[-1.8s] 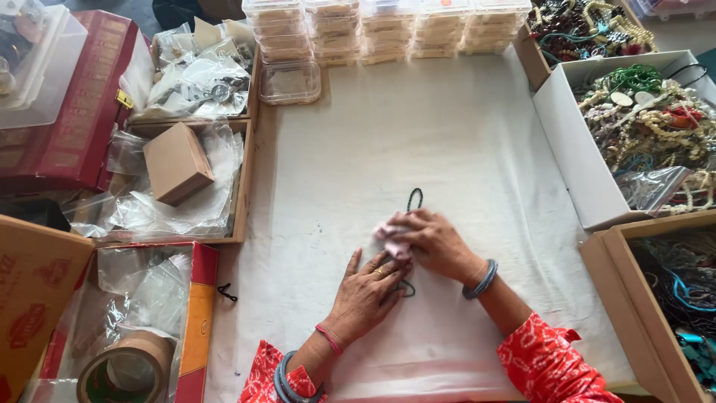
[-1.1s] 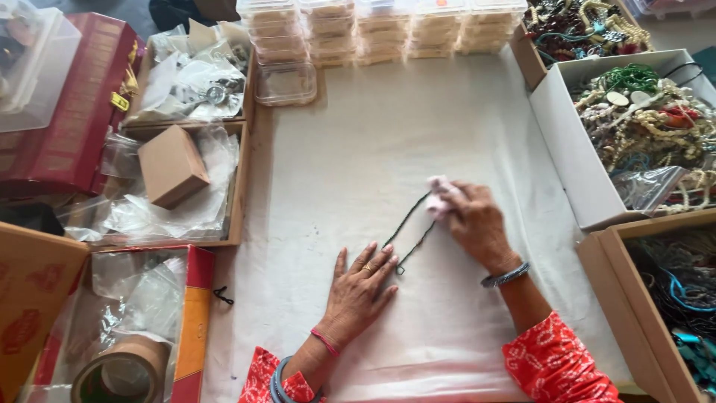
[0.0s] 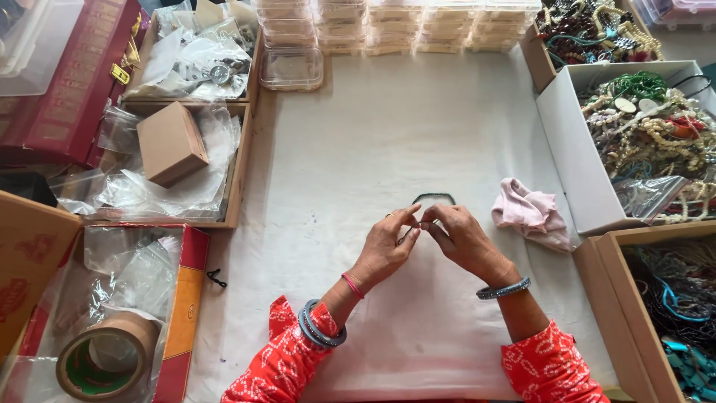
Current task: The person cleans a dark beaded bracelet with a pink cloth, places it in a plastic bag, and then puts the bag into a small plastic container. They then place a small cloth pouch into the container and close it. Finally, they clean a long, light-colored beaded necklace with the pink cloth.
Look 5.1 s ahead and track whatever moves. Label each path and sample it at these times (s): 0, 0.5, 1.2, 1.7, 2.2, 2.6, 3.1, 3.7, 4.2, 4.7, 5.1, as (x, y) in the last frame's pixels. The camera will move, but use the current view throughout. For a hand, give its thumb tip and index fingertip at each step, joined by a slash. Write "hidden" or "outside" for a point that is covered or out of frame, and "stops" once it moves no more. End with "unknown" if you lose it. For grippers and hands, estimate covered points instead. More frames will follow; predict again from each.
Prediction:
dark green beaded bracelet: (425, 210) (409, 214) (411, 222) (394, 211) (413, 229) (397, 205) (412, 229) (411, 229) (415, 227) (420, 213) (419, 207)
left hand: (419, 230)/(421, 206) (377, 206)/(388, 219) (407, 223)/(423, 230) (371, 199)/(386, 181) (415, 236)/(415, 234) (372, 198)/(392, 178) (418, 236)/(417, 231) (406, 229)/(414, 235) (400, 224)/(398, 206) (409, 210)/(410, 202) (401, 201)/(402, 187)
right hand: (427, 227)/(430, 223) (434, 220)/(430, 213) (423, 225)/(420, 214) (417, 227)/(414, 214) (423, 223)/(422, 211) (420, 226)/(418, 216) (424, 225)/(420, 214) (416, 233)/(412, 208) (423, 225)/(418, 210) (427, 210)/(431, 203) (436, 203)/(437, 194)

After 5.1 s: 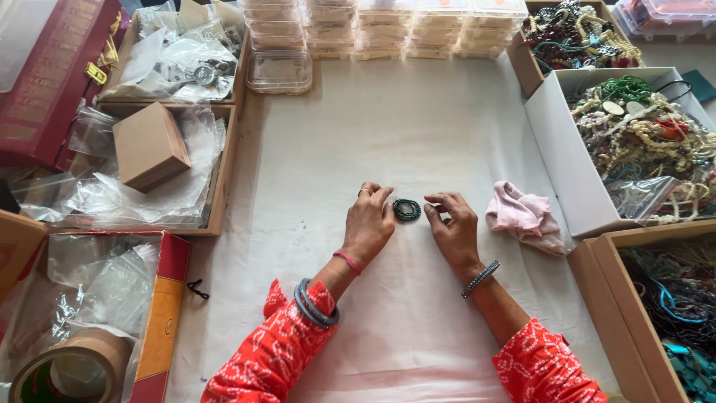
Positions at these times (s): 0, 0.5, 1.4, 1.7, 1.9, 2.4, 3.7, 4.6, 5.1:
small clear plastic bag: hidden hidden hidden hidden (55, 268) (41, 298) (379, 221) stops
left hand: (389, 204)/(390, 190) (380, 240)/(372, 239) (80, 313)/(66, 294) (110, 300)/(92, 276) (105, 296)/(80, 274) (58, 281)/(50, 281) (394, 237)/(368, 182) (395, 239)/(384, 196) (401, 246)/(384, 193)
right hand: (425, 206)/(425, 197) (416, 216)/(418, 200) (422, 217)/(424, 205) (420, 219)/(421, 208) (416, 220)/(416, 209) (415, 217)/(414, 204) (394, 224)/(387, 217) (396, 220)/(391, 211) (397, 224)/(390, 221)

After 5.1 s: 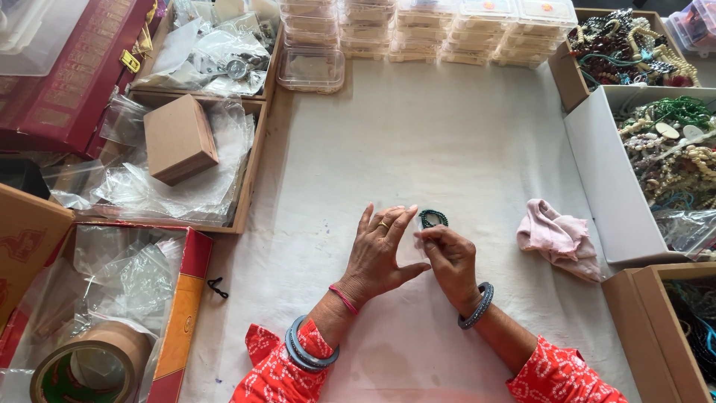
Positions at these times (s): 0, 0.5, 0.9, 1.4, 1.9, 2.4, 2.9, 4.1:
dark green beaded bracelet: (433, 221) (433, 221) (433, 221) (431, 223) (424, 222) (450, 218) (424, 224) (412, 234)
left hand: (429, 264)/(415, 207) (420, 253)/(409, 217) (424, 250)/(407, 210) (426, 255)/(406, 212) stops
right hand: (425, 239)/(418, 236) (411, 251)/(399, 248) (430, 226)/(427, 218) (438, 222)/(443, 216) (435, 220)/(434, 212) (455, 221)/(458, 214) (430, 223)/(427, 216) (414, 235)/(412, 219)

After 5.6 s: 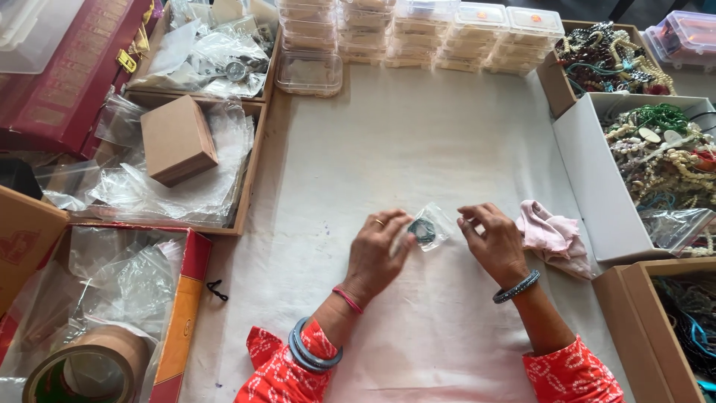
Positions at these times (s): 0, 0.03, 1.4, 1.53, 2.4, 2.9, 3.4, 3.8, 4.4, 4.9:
small clear plastic bag: (428, 228) (430, 228) (417, 231) (420, 234) (417, 237) (417, 237) (416, 241) (418, 240) (420, 247) (420, 247)
left hand: (409, 233)/(407, 217) (414, 239)/(412, 222) (404, 246)/(406, 234) (402, 246)/(403, 235) (404, 245)/(401, 227) (403, 249)/(402, 227) (397, 247)/(392, 241) (400, 246)/(391, 239) (397, 248)/(388, 228) (391, 250)/(387, 222)
right hand: (458, 223)/(460, 213) (457, 223)/(457, 212) (422, 251)/(424, 217) (427, 245)/(433, 212) (429, 247)/(428, 223) (424, 250)/(426, 220) (426, 249)/(428, 226) (428, 226)/(428, 211) (425, 220)/(425, 214) (439, 232)/(440, 210)

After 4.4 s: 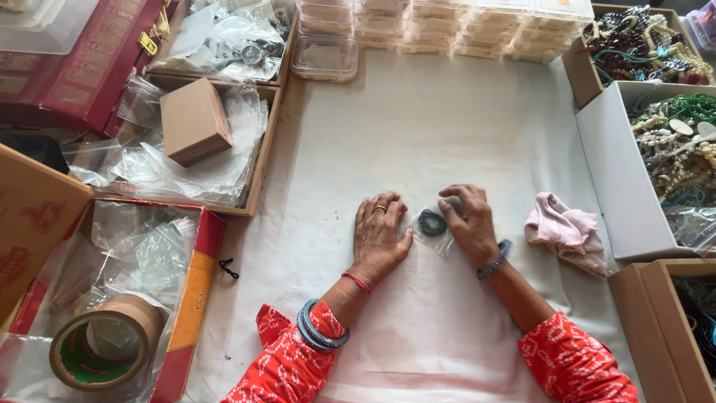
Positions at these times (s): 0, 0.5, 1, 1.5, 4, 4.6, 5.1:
small clear plastic container with red sticker: hidden hidden outside outside outside outside (174, 365)
left hand: (411, 231)/(403, 211) (404, 232)/(401, 205) (392, 280)/(390, 248) (52, 393)/(28, 375) outside/(299, 369) outside unknown
right hand: (440, 205)/(441, 199) (454, 216)/(456, 195) (453, 216)/(458, 198) (452, 218)/(457, 206) (453, 219)/(456, 212) (447, 221)/(445, 210) (425, 233)/(434, 203)

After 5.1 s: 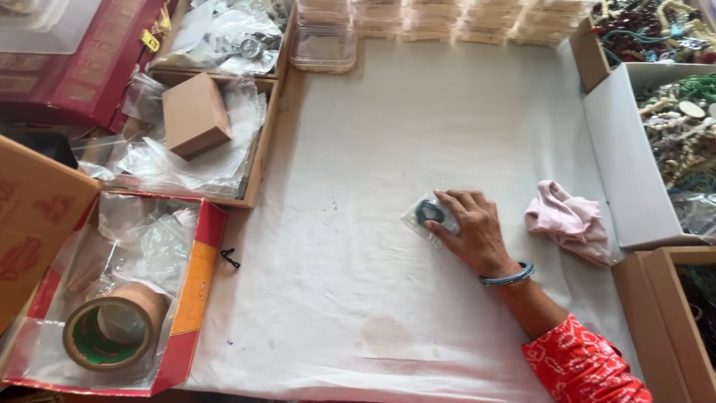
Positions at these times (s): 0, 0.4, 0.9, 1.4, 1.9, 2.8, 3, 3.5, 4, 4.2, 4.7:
dark green beaded bracelet: (430, 214) (469, 216) (480, 228) stops
pink cloth: (567, 221) (567, 221) (557, 205) (439, 165) (425, 169) (446, 174) (419, 185) (534, 183) stops
small clear plastic bag: (428, 218) (470, 222) (483, 237) stops
small clear plastic container with red sticker: (184, 347) (310, 264) (426, 188) (424, 192) (412, 191) (423, 190) (416, 195) (432, 189) (433, 195) (439, 201) (437, 209)
right hand: (430, 222)/(439, 192) (472, 217)/(472, 197) (546, 223)/(560, 195) (447, 177)/(442, 161) (425, 189)/(423, 166) (445, 193)/(440, 173) (425, 194)/(420, 183) (516, 196)/(516, 168) (457, 217)/(455, 192) (467, 207)/(465, 187) (485, 194)/(477, 197)

